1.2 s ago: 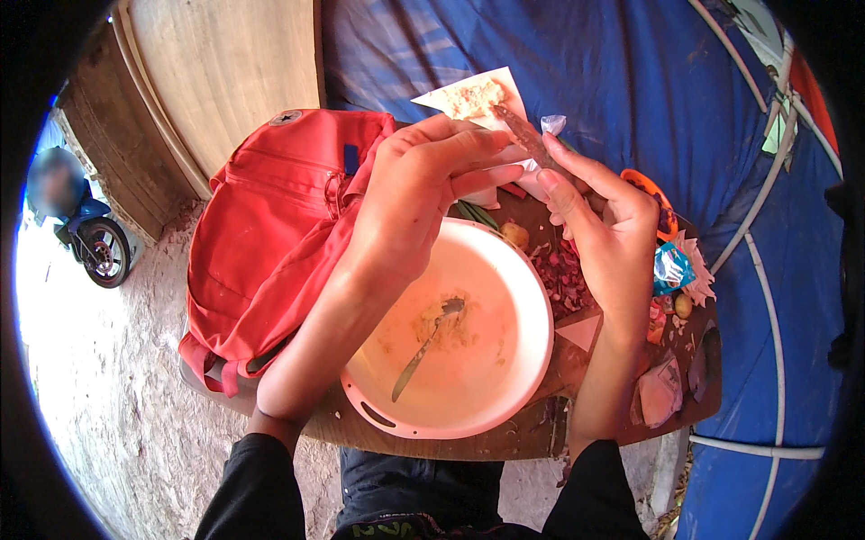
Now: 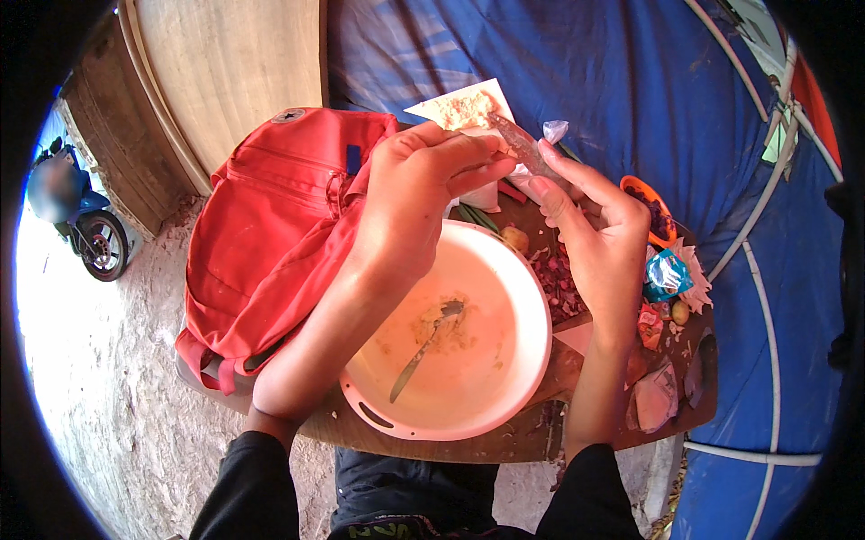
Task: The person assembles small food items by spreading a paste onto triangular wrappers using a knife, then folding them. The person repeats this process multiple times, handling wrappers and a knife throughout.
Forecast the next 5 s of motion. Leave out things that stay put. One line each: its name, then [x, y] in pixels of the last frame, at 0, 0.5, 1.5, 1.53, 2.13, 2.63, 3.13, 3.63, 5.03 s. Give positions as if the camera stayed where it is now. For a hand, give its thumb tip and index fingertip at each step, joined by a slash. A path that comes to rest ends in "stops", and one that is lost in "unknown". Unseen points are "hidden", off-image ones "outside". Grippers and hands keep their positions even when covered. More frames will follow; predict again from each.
triangular wrapper with paste: [468, 108] [474, 107] [487, 216] [487, 213] [495, 164] [496, 159] [482, 158] [478, 157] [491, 171]
knife with grey and white handle: [543, 170] [550, 173] [591, 229] [594, 227] [594, 209] [554, 191] [552, 185] [562, 191] [565, 324]
left hand: [480, 135]/[497, 137] [466, 126]/[499, 134] [485, 160]/[508, 185] [485, 157]/[507, 183] [478, 116]/[512, 140] [475, 108]/[515, 135] [458, 113]/[498, 129] [457, 112]/[493, 127] [456, 146]/[503, 147]
right hand: [539, 183]/[542, 151] [544, 188]/[547, 152] [577, 247]/[575, 200] [582, 243]/[579, 197] [587, 190]/[573, 154] [541, 181]/[547, 144] [541, 190]/[546, 151] [550, 200]/[554, 160] [563, 313]/[570, 312]

